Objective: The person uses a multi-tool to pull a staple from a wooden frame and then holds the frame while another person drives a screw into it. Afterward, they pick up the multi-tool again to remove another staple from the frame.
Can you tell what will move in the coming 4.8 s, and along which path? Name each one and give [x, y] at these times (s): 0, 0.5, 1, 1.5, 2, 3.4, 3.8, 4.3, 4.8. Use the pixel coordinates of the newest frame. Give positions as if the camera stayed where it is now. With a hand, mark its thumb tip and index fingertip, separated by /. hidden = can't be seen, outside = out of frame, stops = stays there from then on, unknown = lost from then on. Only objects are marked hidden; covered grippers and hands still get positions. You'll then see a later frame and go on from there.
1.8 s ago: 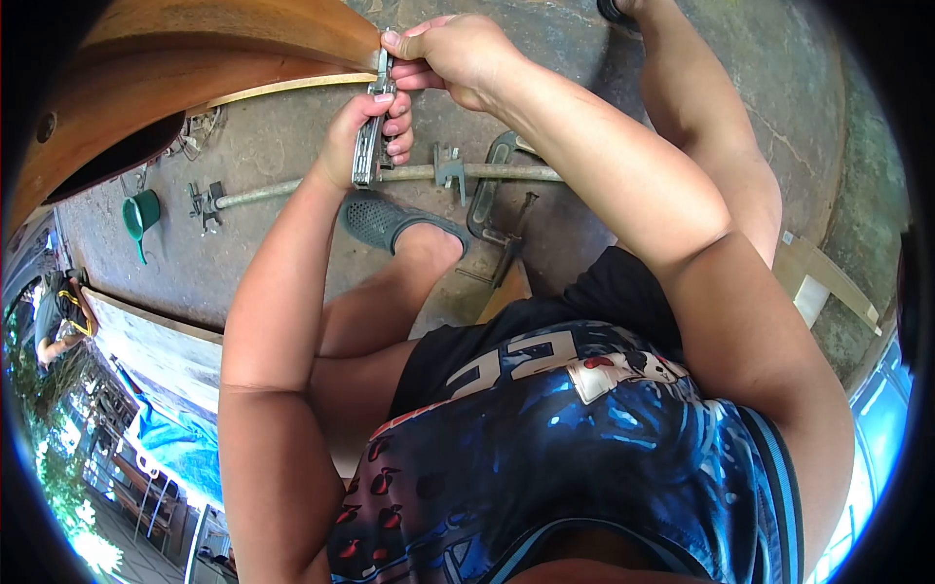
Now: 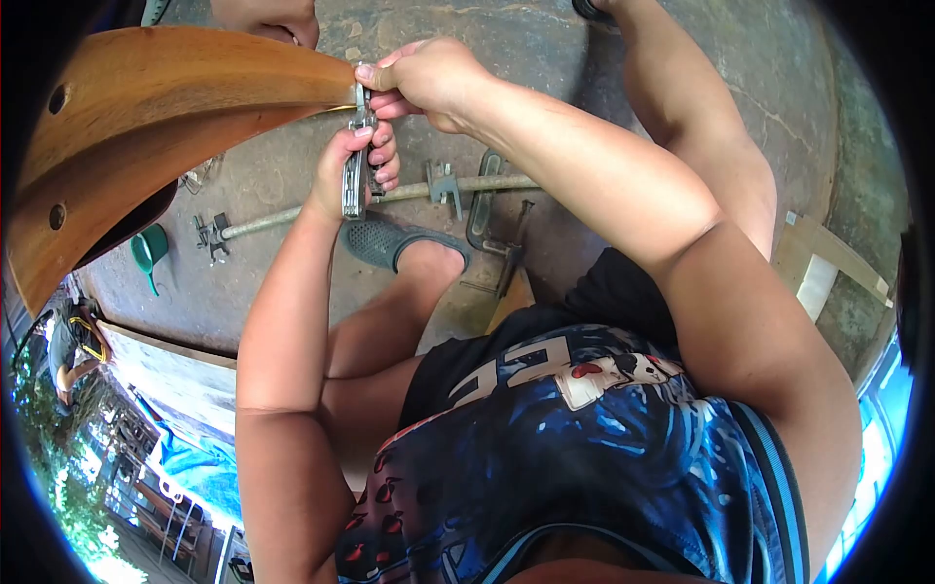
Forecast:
left hand: [362, 129]/[374, 143] [360, 128]/[375, 143] [362, 129]/[376, 142] [369, 128]/[380, 139] [378, 146]/[387, 142] [375, 144]/[390, 126] [378, 151]/[386, 135] stops
right hand: [359, 72]/[371, 79] [358, 71]/[370, 80] [358, 72]/[370, 80] [362, 71]/[374, 78] [360, 78]/[376, 87] [355, 75]/[380, 91] [351, 80]/[372, 92] [347, 77]/[376, 98] [344, 78]/[374, 105]

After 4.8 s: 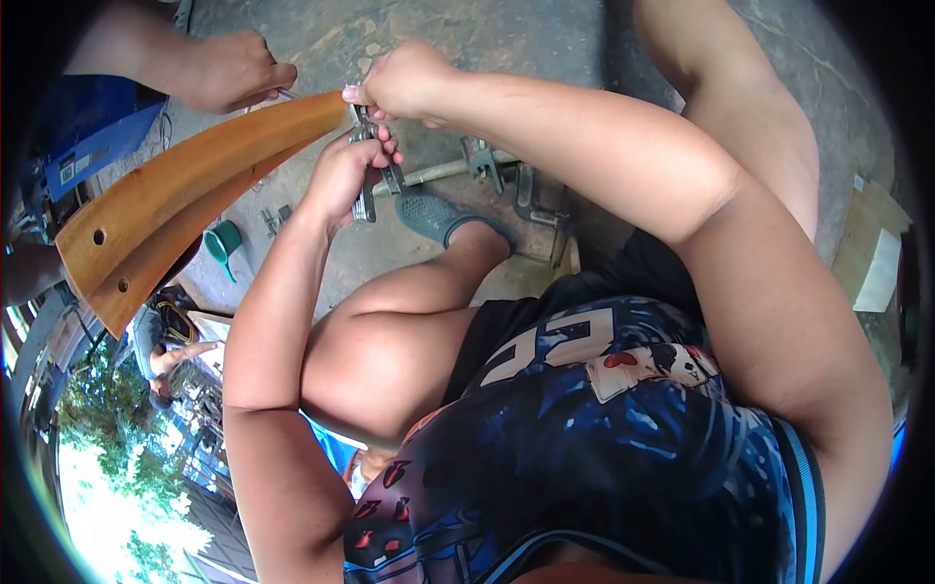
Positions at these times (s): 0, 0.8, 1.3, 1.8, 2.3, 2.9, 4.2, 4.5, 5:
silver multi-tool pliers: [370, 158] [372, 155] [377, 162] [393, 203] [470, 271] [590, 216] [594, 194] [608, 178] [586, 171]
left hand: [382, 157]/[388, 140] [384, 156]/[390, 135] [390, 152]/[394, 142] [409, 207]/[397, 191] [385, 373]/[420, 261] [299, 569]/[465, 431] [580, 335]/[565, 263] [592, 332]/[585, 256] [576, 334]/[572, 259]
right hand: [339, 92]/[376, 107] [339, 92]/[375, 104] [348, 97]/[369, 101] [395, 173]/[411, 182] [480, 300]/[435, 262] [614, 236]/[550, 197] [612, 149]/[540, 196] [625, 120]/[567, 184] [577, 147]/[545, 171]

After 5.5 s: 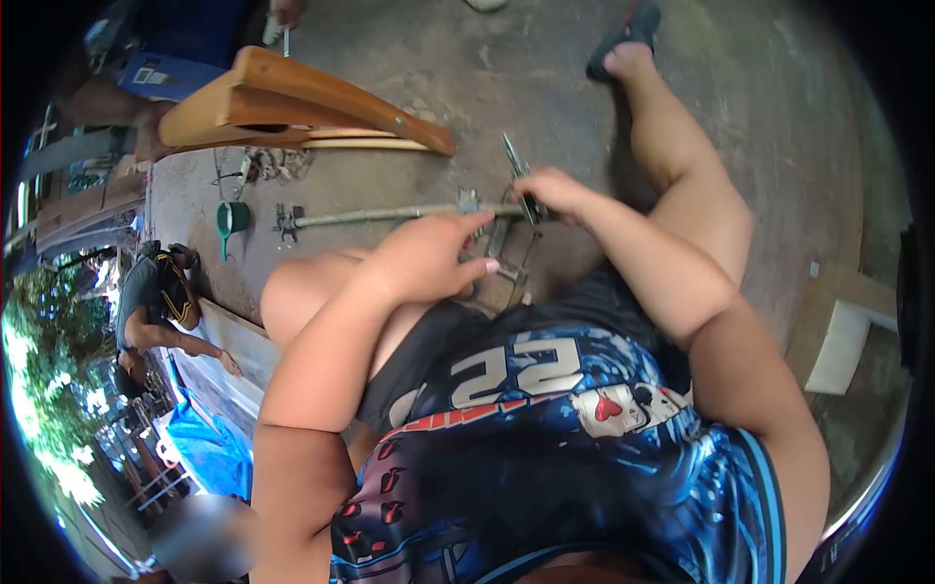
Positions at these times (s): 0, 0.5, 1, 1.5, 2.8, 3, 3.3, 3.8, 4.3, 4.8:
silver multi-tool pliers: [523, 180] [537, 199] [529, 219] [534, 236] [531, 224] [531, 220] [541, 219] [522, 213] [518, 208] [535, 203]
left hand: [489, 267]/[488, 214] [404, 239]/[398, 191] unknown
right hand: [515, 190]/[517, 199] [533, 220]/[541, 213] [532, 241]/[549, 226] [536, 264]/[547, 240] [532, 252]/[547, 236] [535, 247]/[546, 230] [550, 251]/[555, 224] [534, 239]/[541, 221] [529, 230]/[541, 219] [539, 233]/[557, 224]

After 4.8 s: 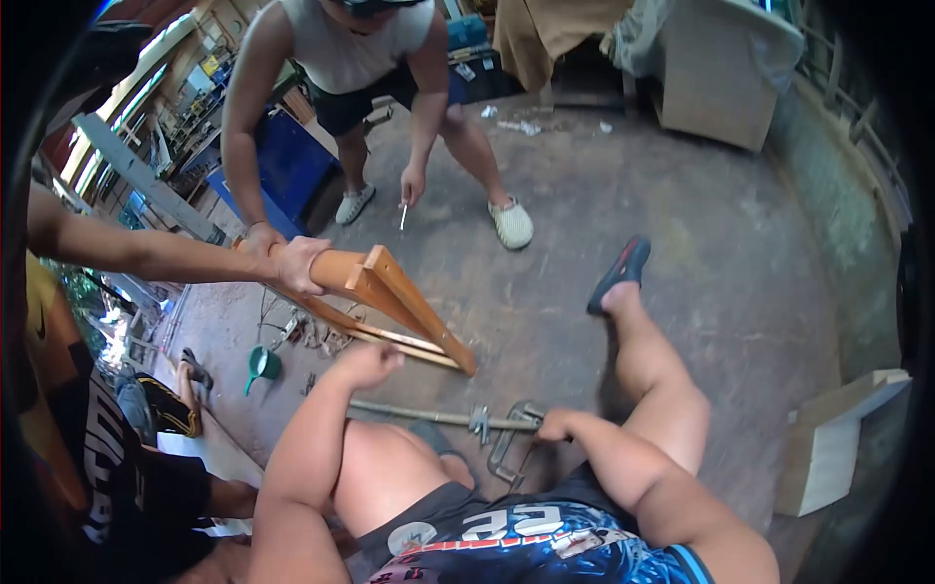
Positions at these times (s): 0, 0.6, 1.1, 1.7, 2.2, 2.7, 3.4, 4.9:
silver multi-tool pliers: [535, 418] [531, 435] [528, 433] [528, 434] [527, 433] [526, 435] [526, 433] [460, 366]
left hand: [399, 362]/[392, 350] [390, 380]/[386, 369] [388, 378]/[384, 366] [392, 375]/[385, 364] [391, 375]/[383, 364] [388, 375]/[381, 363] [382, 384]/[389, 363] [399, 355]/[392, 340]
right hand: [536, 441]/[551, 434] [536, 451]/[547, 444] [532, 452]/[546, 442] [532, 451]/[547, 442] [531, 451]/[545, 440] [531, 451]/[544, 441] [532, 450]/[545, 441] [436, 373]/[444, 374]

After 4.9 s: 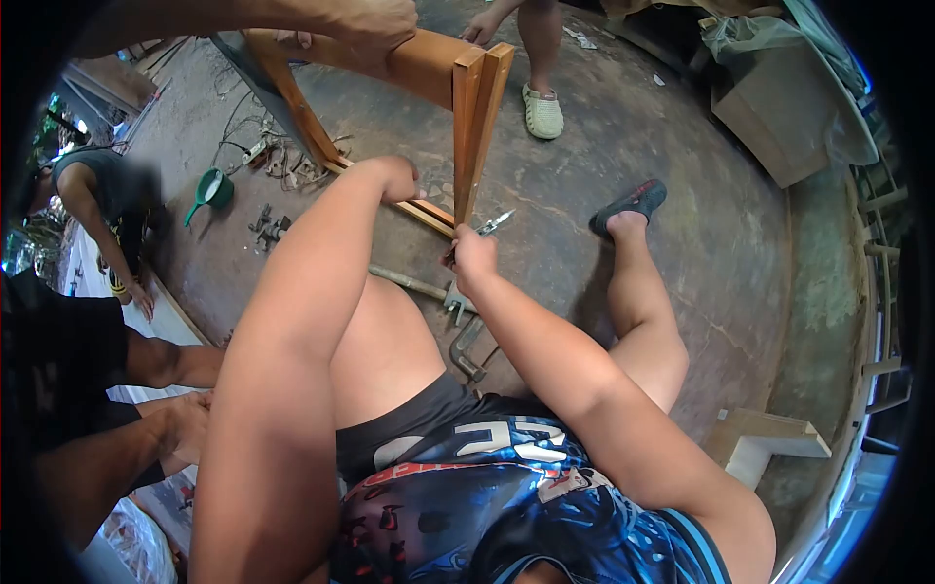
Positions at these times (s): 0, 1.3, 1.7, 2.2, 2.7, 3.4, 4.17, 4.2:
silver multi-tool pliers: [484, 232] [518, 338] [537, 333] hidden hidden hidden hidden hidden
left hand: [421, 197]/[411, 179] [416, 200]/[402, 186] [438, 200]/[423, 180] [467, 192]/[453, 178] [453, 192]/[434, 176] [440, 193]/[423, 174] [416, 199]/[425, 177] [412, 199]/[426, 178]
right hand: [454, 232]/[460, 235] [521, 356]/[518, 343] [545, 346]/[550, 339] [554, 357]/[551, 347] [550, 351]/[555, 338] [531, 360]/[546, 342] stops

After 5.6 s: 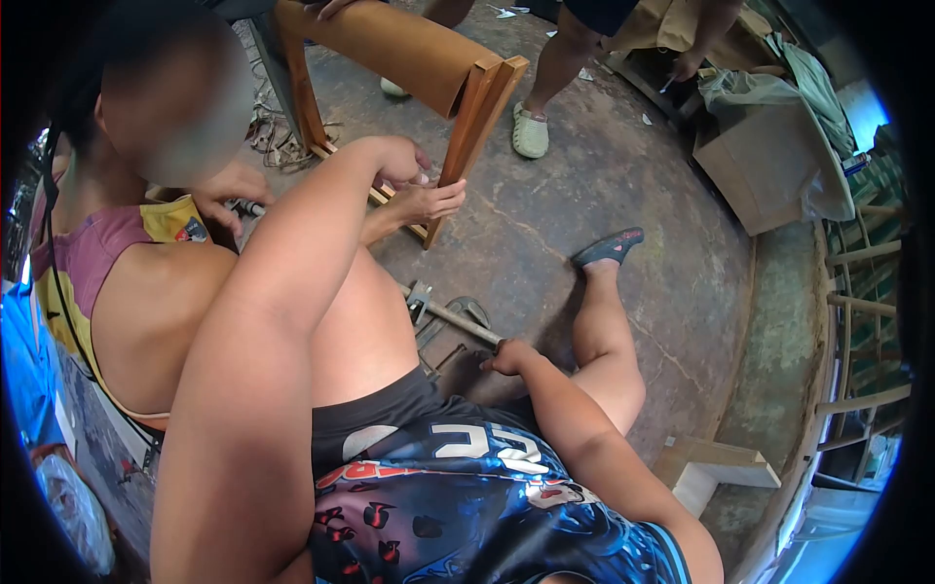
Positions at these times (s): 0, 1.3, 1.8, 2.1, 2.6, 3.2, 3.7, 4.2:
left hand: [424, 184]/[426, 167] [446, 163]/[447, 149] [428, 197]/[417, 174] [423, 201]/[411, 182] [434, 209]/[419, 189] [454, 204]/[443, 186] [456, 188]/[445, 177] [457, 186]/[445, 173]
right hand: [483, 367]/[501, 354] [487, 365]/[504, 354] [490, 367]/[510, 363] [510, 379]/[527, 365] [528, 370]/[534, 344] [514, 360]/[517, 339] [508, 350]/[514, 333] [508, 344]/[514, 333]

